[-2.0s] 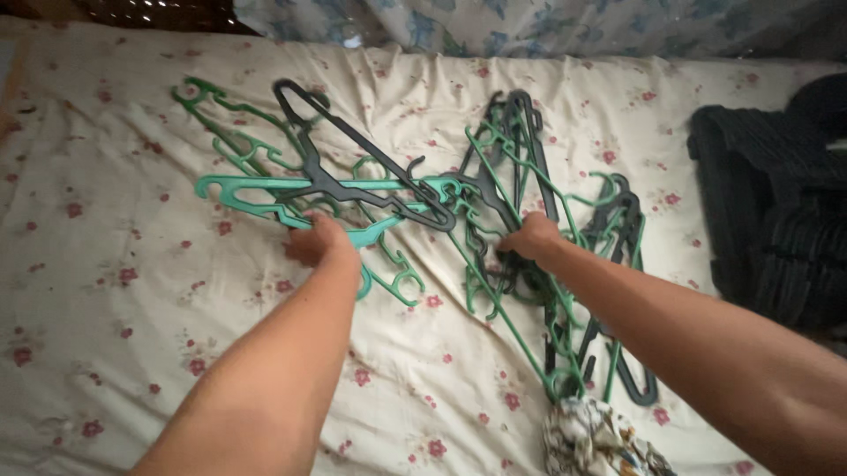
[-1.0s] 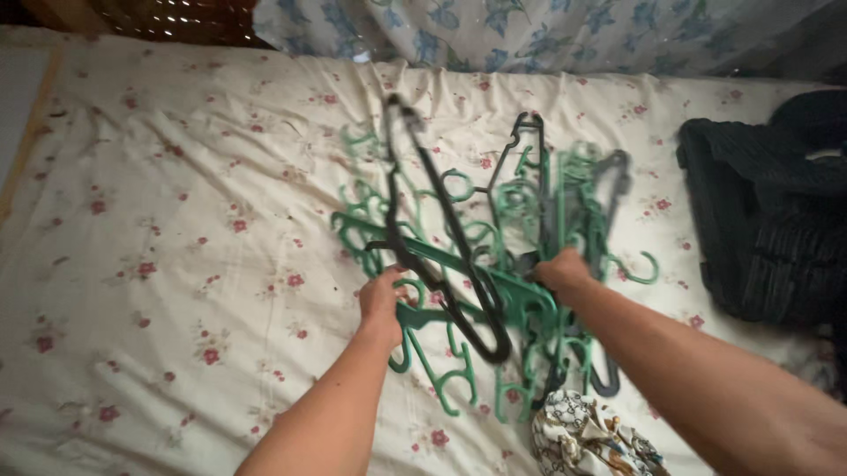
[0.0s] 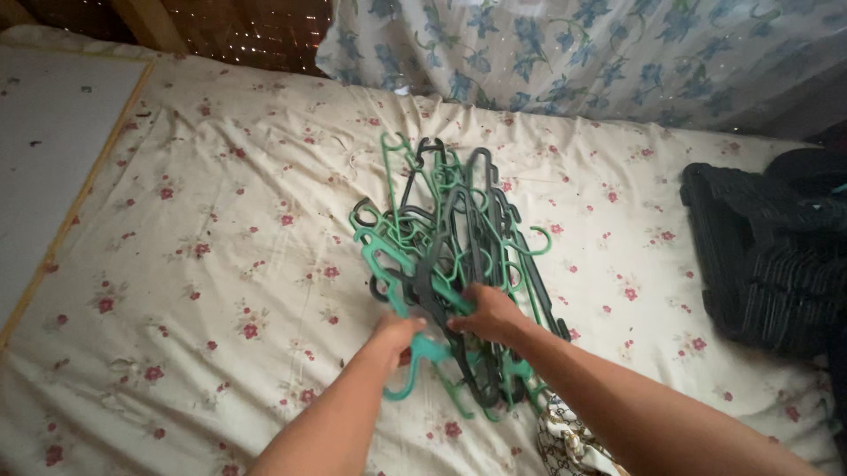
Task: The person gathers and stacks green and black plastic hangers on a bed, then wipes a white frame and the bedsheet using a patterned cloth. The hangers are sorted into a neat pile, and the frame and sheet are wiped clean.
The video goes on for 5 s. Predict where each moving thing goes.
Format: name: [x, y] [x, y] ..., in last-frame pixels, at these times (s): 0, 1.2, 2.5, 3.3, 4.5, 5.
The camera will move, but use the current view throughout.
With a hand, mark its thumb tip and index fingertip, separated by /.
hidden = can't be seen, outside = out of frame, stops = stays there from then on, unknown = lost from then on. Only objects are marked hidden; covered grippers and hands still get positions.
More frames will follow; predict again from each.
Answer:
teal plastic hanger: [417, 311] [291, 319] stops
black plastic hanger: [457, 284] [451, 223] [412, 350] [439, 344] [447, 310] [469, 305]
dark gray plastic hanger: hidden hidden [491, 260] [579, 202] [598, 170] [643, 174]
left hand: [419, 320]/[416, 323] [392, 191]/[405, 206] [417, 226]/[412, 250] [439, 214]/[440, 231] [471, 177]/[467, 181] [476, 157]/[471, 173]
right hand: [457, 323]/[470, 293] [470, 300]/[455, 300] [478, 268]/[480, 272] [529, 286]/[532, 282] [535, 286]/[532, 275] [531, 258]/[535, 257]

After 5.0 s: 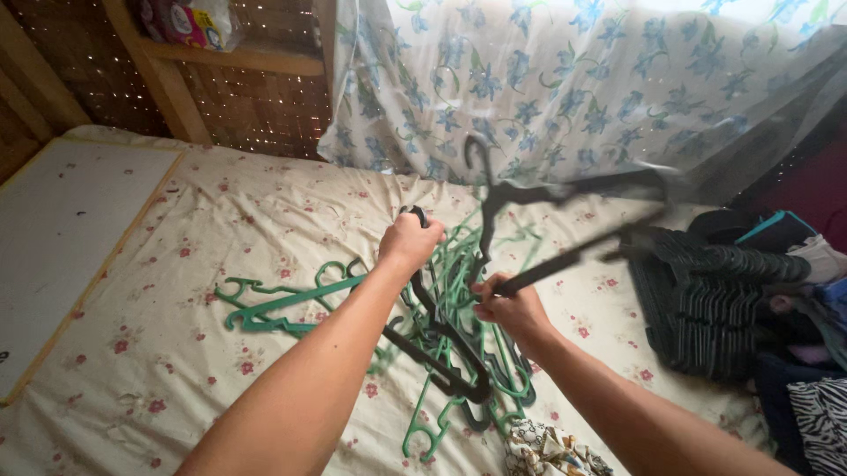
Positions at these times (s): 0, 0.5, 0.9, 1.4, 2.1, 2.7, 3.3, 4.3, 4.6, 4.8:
black plastic hanger: [437, 344] [455, 298] [475, 272] [454, 282] [414, 302] [406, 291] [423, 286] [404, 328] [379, 339] [376, 354]
dark gray plastic hanger: [562, 231] [567, 224] [528, 239] [460, 289] [426, 289] [399, 278] [427, 293] [413, 321] [384, 332] [380, 347]
green plastic hanger: hidden hidden hidden hidden [491, 276] [516, 269] [512, 267] [539, 269] [513, 254] [513, 254]
left hand: [437, 222]/[436, 235] [451, 158]/[459, 173] [468, 137]/[476, 157] [439, 129]/[468, 143] [437, 116]/[475, 138] [392, 86]/[429, 103] [349, 140]/[381, 157] [430, 222]/[466, 237] [402, 233]/[425, 247] [399, 242]/[422, 258]
right hand: [487, 302]/[489, 300] [479, 294]/[482, 296] [481, 287]/[472, 267] [471, 260]/[460, 262] [507, 256]/[508, 250] [505, 284]/[508, 294] [493, 256]/[485, 261] [512, 262]/[511, 264] [499, 289]/[491, 279] [457, 323]/[442, 315]

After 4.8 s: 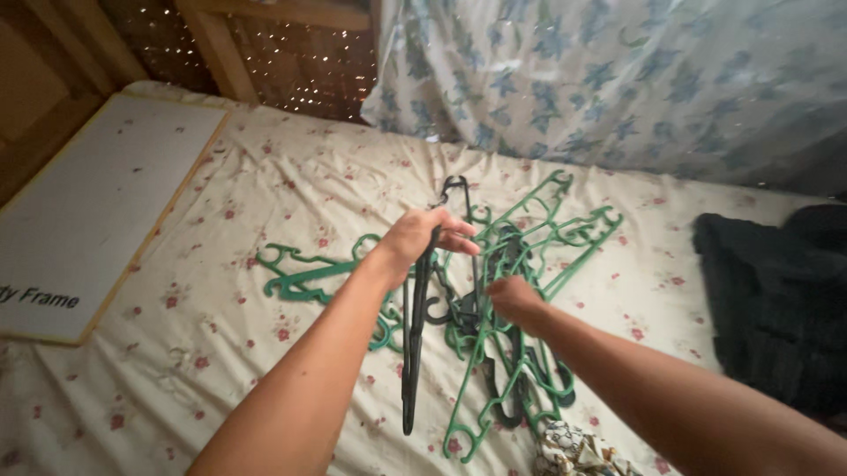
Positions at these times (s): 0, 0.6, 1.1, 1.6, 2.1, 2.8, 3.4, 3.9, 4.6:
black plastic hanger: [414, 331] [401, 331] [416, 339] [398, 297] [423, 288] [389, 310] [392, 322] [415, 314] [401, 288]
dark gray plastic hanger: [420, 324] [409, 331] [422, 338] [405, 293] [428, 288] [394, 309] [397, 322] [422, 314] [407, 288]
black plastic hanger: [490, 344] [490, 344] [496, 328] [470, 257] [440, 273] [397, 304] [403, 319] [429, 302] [410, 290]
black plastic hanger: hidden hidden hidden [526, 335] [526, 335] [526, 331] [509, 289] [442, 282] [412, 290]
left hand: [448, 215]/[471, 234] [427, 225]/[445, 239] [439, 230]/[458, 246] [408, 193]/[425, 206] [438, 185]/[441, 202] [435, 211]/[437, 202] [436, 220]/[433, 209] [474, 213]/[464, 222] [430, 189]/[431, 180]
right hand: [501, 301]/[485, 291] [508, 324]/[518, 330] [481, 362]/[471, 361] [463, 255]/[458, 261] [479, 273]/[472, 281] [490, 347]/[468, 339] [490, 294]/[486, 290] [467, 229]/[457, 226] [520, 227]/[512, 210]

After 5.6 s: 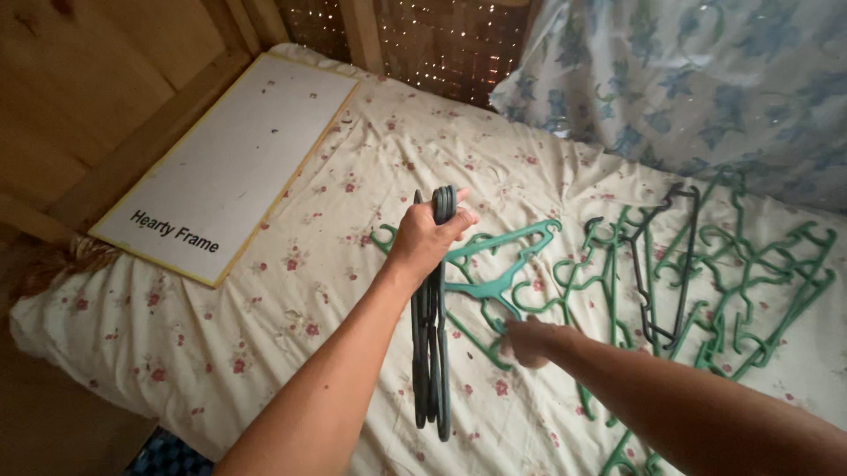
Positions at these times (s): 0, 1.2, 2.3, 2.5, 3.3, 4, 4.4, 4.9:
teal plastic hanger: [487, 271] [661, 291] [748, 287] [727, 232] [668, 297] [628, 317] [571, 258] [599, 252]
black plastic hanger: [422, 331] [589, 291] [654, 287] [644, 276] [623, 302] [639, 341] [746, 308] [636, 291]
dark gray plastic hanger: [430, 331] [607, 293] [663, 287] [653, 276] [630, 300] [650, 340] [752, 310] [642, 293]
black plastic hanger: [438, 331] [620, 292] [672, 287] [660, 278] [637, 299] [661, 339] [759, 312] [647, 295]
black plastic hanger: [443, 331] [647, 298] [699, 297] [687, 288] [657, 303] [683, 343] [776, 318] [662, 301]
left hand: [473, 217]/[471, 212] [642, 202]/[631, 207] [717, 222]/[722, 227] [720, 206]/[722, 201] [656, 269]/[690, 248] [638, 296]/[696, 294] [603, 261]/[652, 255] [689, 213]/[676, 235]
right hand: [523, 349]/[503, 344] [634, 164]/[637, 151] [718, 229]/[706, 225] [681, 235]/[674, 234] [700, 245]/[677, 238] [691, 342]/[665, 307] [730, 318]/[726, 305] [715, 285]/[698, 254]

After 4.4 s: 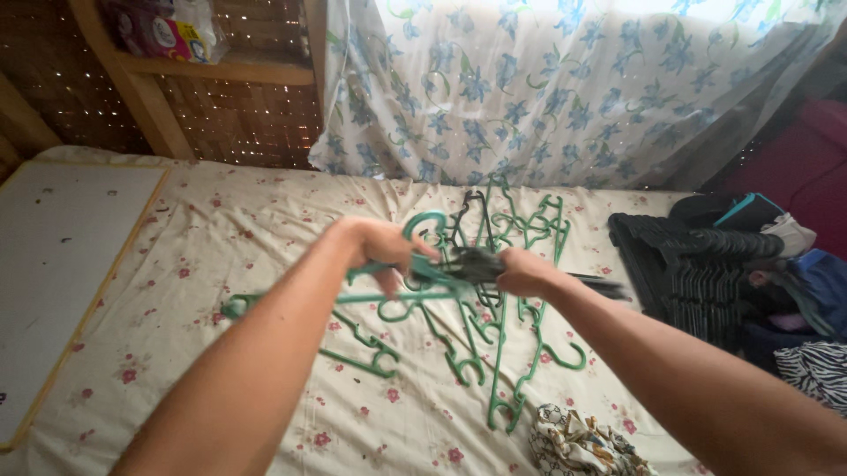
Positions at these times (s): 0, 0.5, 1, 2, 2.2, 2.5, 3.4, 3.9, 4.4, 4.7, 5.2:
teal plastic hanger: [371, 280] [395, 268] [472, 289] [614, 291] [635, 298] [655, 283] stops
black plastic hanger: [510, 275] [441, 290] [478, 304] [629, 293] [651, 297] [672, 283] [670, 282] hidden hidden hidden hidden
dark gray plastic hanger: [513, 275] [445, 290] [482, 304] [633, 294] [655, 296] [675, 284] [675, 281] hidden hidden hidden hidden
black plastic hanger: [517, 275] [449, 290] [486, 305] [637, 295] [659, 296] [679, 285] [679, 282] hidden hidden hidden hidden
black plastic hanger: [521, 275] [453, 290] [490, 306] [641, 296] [663, 295] [683, 286] [683, 282] hidden hidden hidden hidden
green plastic hanger: [318, 331] [318, 331] [318, 331] [318, 331] [318, 331] [318, 331] [318, 331] [318, 331] [318, 331] [318, 331] [303, 348]
green plastic hanger: [450, 324] [450, 324] [450, 324] [450, 324] [450, 324] [450, 324] [450, 324] [450, 324] [450, 324] [450, 324] [459, 267]
left hand: [399, 274]/[435, 258] [445, 220]/[446, 238] [486, 203]/[511, 243] [674, 241]/[634, 226] [688, 239]/[656, 239] [723, 236]/[703, 236] [697, 268]/[640, 279] [661, 276]/[626, 279] [508, 278]/[503, 280] [380, 308]/[371, 317] [345, 311]/[315, 300]
right hand: [503, 286]/[500, 278] [485, 265]/[469, 248] [509, 235]/[529, 212] [621, 285]/[641, 273] [637, 293]/[662, 278] [660, 297]/[680, 289] [673, 290]/[718, 277] [678, 303]/[723, 286] [555, 299]/[562, 264] [497, 314]/[493, 283] [437, 344]/[421, 331]

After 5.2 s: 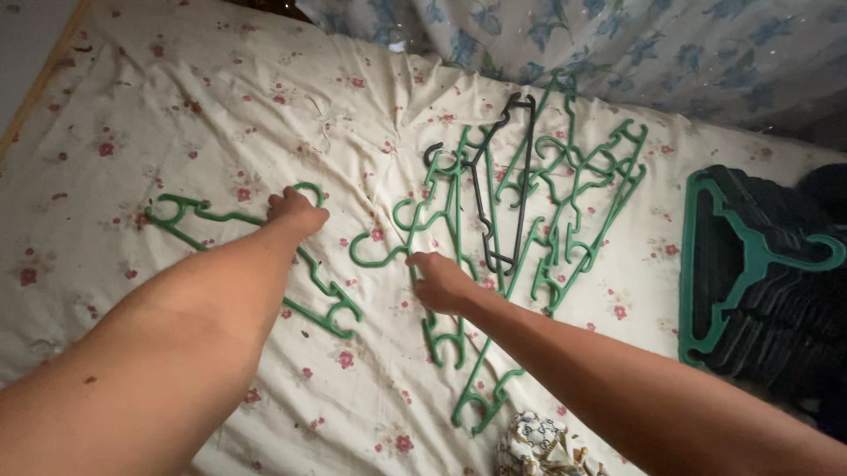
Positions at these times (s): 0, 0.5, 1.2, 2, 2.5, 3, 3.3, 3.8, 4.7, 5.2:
thin black hanger: [503, 182] [503, 182] [503, 182] [503, 182] [503, 182] [503, 182] [503, 182] [504, 172] [663, 194] [690, 271]
green plastic hanger: [258, 258] [281, 275] [353, 284] [390, 297] [407, 263] [433, 251] [453, 249] [474, 249] [654, 256] [702, 304]
green plastic hanger: [439, 264] [440, 275] [408, 255] [444, 272] [431, 261] [435, 250] [450, 246] [470, 250] [612, 253] [657, 296]
left hand: [323, 214]/[289, 193] [303, 209]/[301, 211] [342, 161]/[339, 139] [402, 155]/[427, 167] [426, 168]/[429, 146] [446, 177]/[440, 143] [472, 171]/[463, 138] [496, 179]/[486, 148] [662, 185]/[649, 141] [706, 230]/[697, 187]
right hand: [425, 284]/[410, 261] [413, 290]/[407, 281] [399, 238]/[399, 224] [424, 238]/[417, 228] [430, 257]/[409, 240] [453, 252]/[429, 236] [486, 235]/[471, 220] [484, 252]/[484, 233] [641, 268]/[647, 250] [700, 332]/[703, 315]

